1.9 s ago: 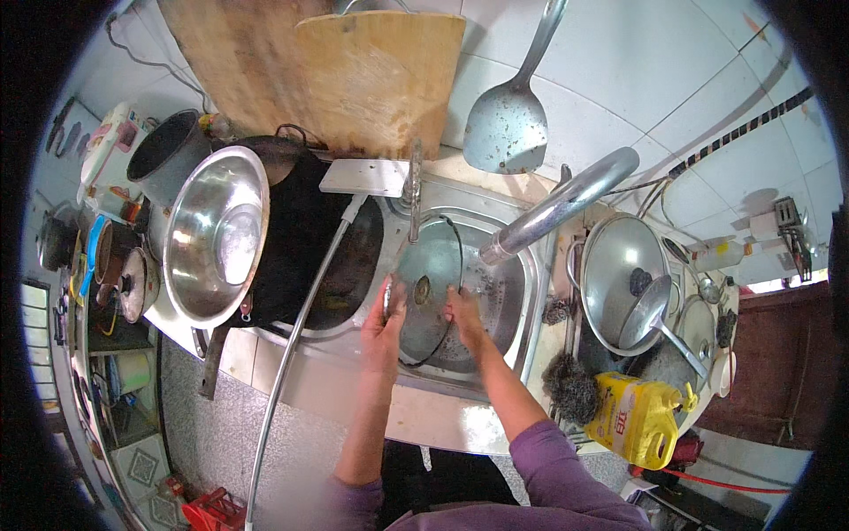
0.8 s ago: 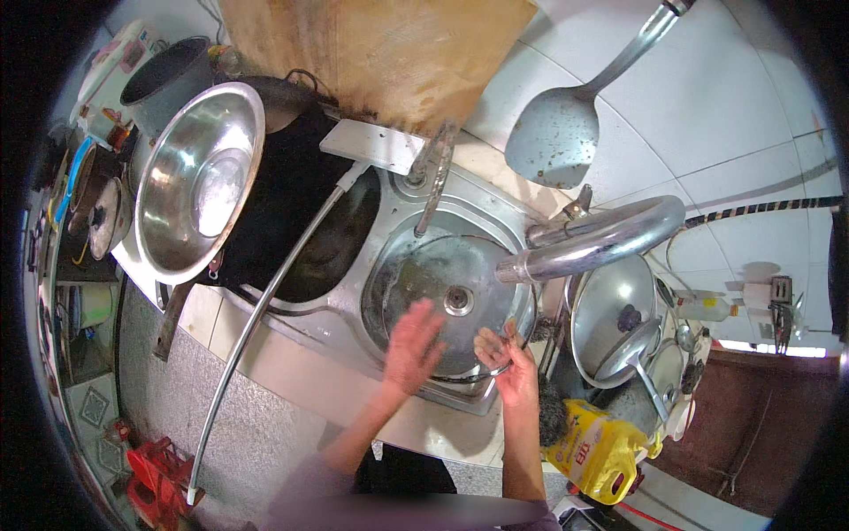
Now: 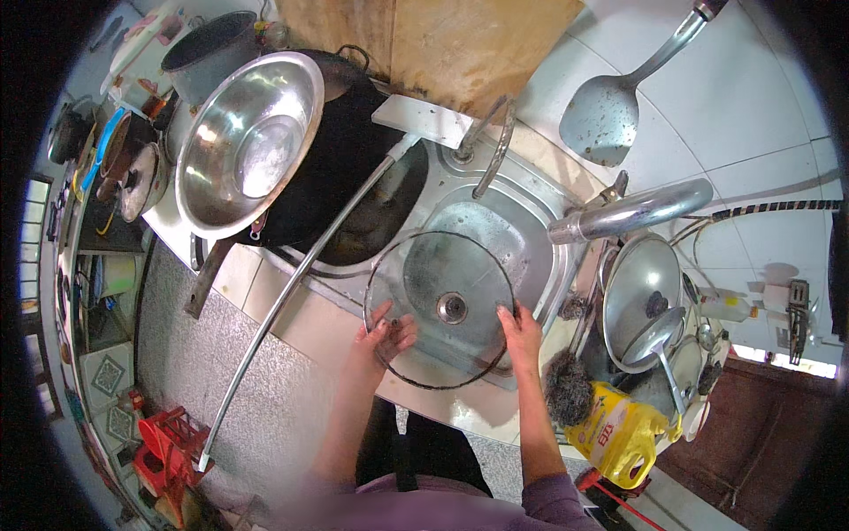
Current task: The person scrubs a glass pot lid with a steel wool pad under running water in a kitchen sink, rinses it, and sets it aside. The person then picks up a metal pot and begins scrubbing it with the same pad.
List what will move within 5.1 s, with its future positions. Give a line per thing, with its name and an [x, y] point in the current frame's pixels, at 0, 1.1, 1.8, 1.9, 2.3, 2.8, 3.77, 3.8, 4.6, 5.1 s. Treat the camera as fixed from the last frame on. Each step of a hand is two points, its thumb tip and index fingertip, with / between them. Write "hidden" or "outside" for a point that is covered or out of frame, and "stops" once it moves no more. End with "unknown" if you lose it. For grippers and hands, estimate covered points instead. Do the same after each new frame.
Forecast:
small steel wool pad: [574, 308] [559, 335] [509, 301] [505, 309] [476, 296] [440, 296] [411, 317] [411, 317] [356, 305] [386, 252]
left hand: [382, 325]/[388, 305] [371, 334]/[386, 324] [375, 337]/[386, 324] [374, 337]/[385, 325] [376, 336]/[386, 327] [380, 337]/[389, 330] [375, 334]/[384, 327] [375, 335]/[384, 328] [383, 335]/[392, 329] [383, 331]/[393, 326]
right hand: [501, 312]/[511, 304] [550, 344]/[567, 323] [501, 304]/[506, 298] [495, 311]/[501, 306] [472, 297]/[478, 287] [452, 305]/[452, 295] [421, 326]/[434, 313] [418, 326]/[432, 314] [367, 313]/[384, 308] [389, 251]/[408, 252]

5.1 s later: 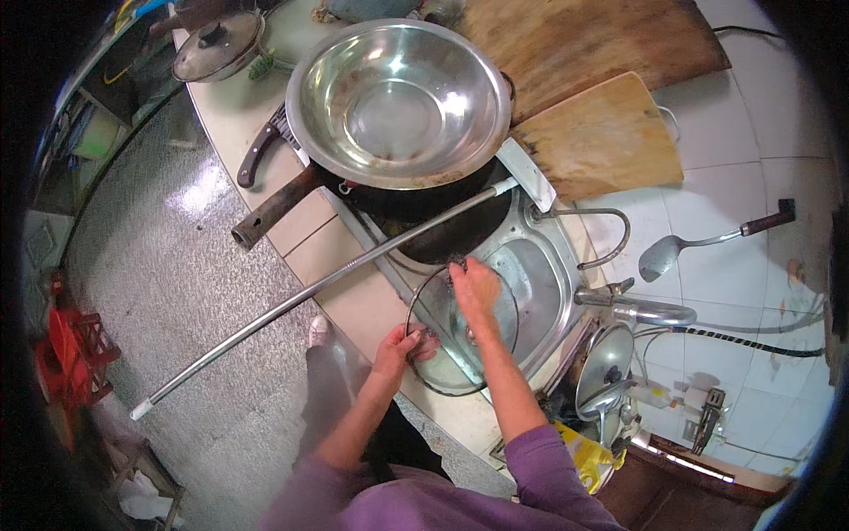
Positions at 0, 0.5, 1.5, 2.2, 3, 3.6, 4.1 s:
glass pot lid: [460, 328] [454, 336] [455, 363] [454, 375] [451, 360] [458, 363] [459, 372]
small steel wool pad: [456, 265] [446, 274] [484, 303] [499, 328] [455, 290] [462, 297] [494, 313]
left hand: [415, 332]/[422, 330] [407, 333]/[414, 329] [414, 328]/[407, 306] [414, 329]/[413, 310] [411, 320]/[415, 322] [418, 325]/[424, 326] [419, 331]/[423, 331]
right hand: [452, 265]/[463, 271] [443, 279]/[456, 285] [476, 311]/[486, 311] [495, 334]/[499, 333] [456, 303]/[457, 293] [460, 311]/[468, 305] [491, 321]/[499, 321]

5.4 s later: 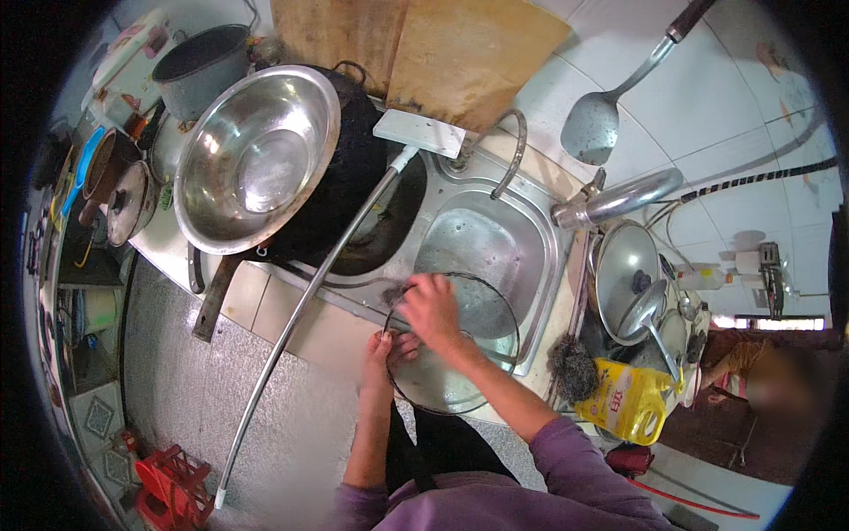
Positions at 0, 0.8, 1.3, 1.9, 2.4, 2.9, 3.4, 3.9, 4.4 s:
glass pot lid: [452, 342] [449, 347] [456, 328] [464, 339] [464, 343] [464, 341] [461, 337] [455, 326] [528, 334]
small steel wool pad: [395, 295] [449, 261] [409, 315] [405, 309] [463, 265] [521, 302] [523, 312] [484, 309] [529, 351]
left hand: [388, 335]/[395, 336] [396, 359]/[402, 354] [396, 335]/[402, 325] [408, 344]/[412, 340] [411, 346]/[416, 340] [404, 343]/[408, 337] [397, 340]/[399, 327] [404, 341]/[401, 318] [487, 395]/[504, 370]
right hand: [404, 307]/[415, 298] [447, 270]/[458, 269] [411, 326]/[416, 310] [410, 314]/[413, 303] [455, 271]/[462, 264] [518, 306]/[524, 301] [520, 317]/[525, 311] [486, 311]/[486, 300] [581, 323]/[528, 324]

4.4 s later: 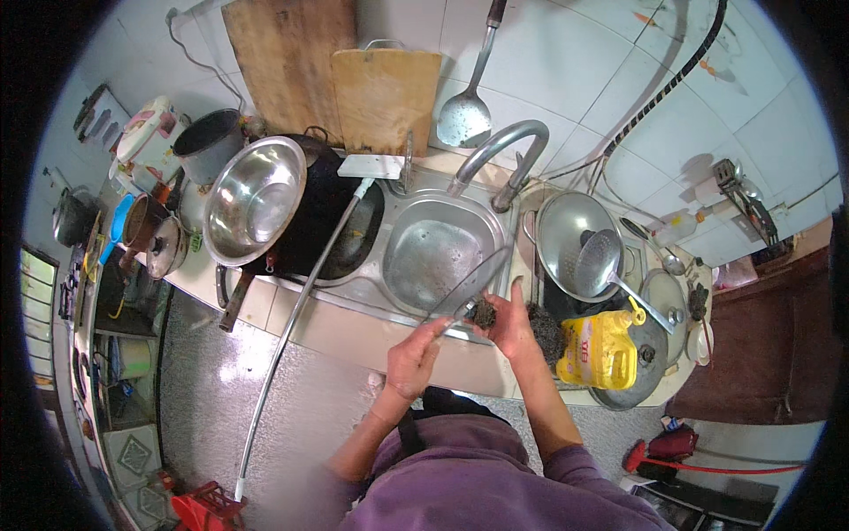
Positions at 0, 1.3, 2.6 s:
glass pot lid: [466, 293] [443, 319] [435, 310]
small steel wool pad: [482, 315] [485, 366] [495, 297]
left hand: [433, 344]/[440, 318] [393, 317]/[395, 306] [389, 316]/[393, 310]
right hand: [520, 281]/[478, 293] [487, 355]/[482, 357] [497, 305]/[496, 292]

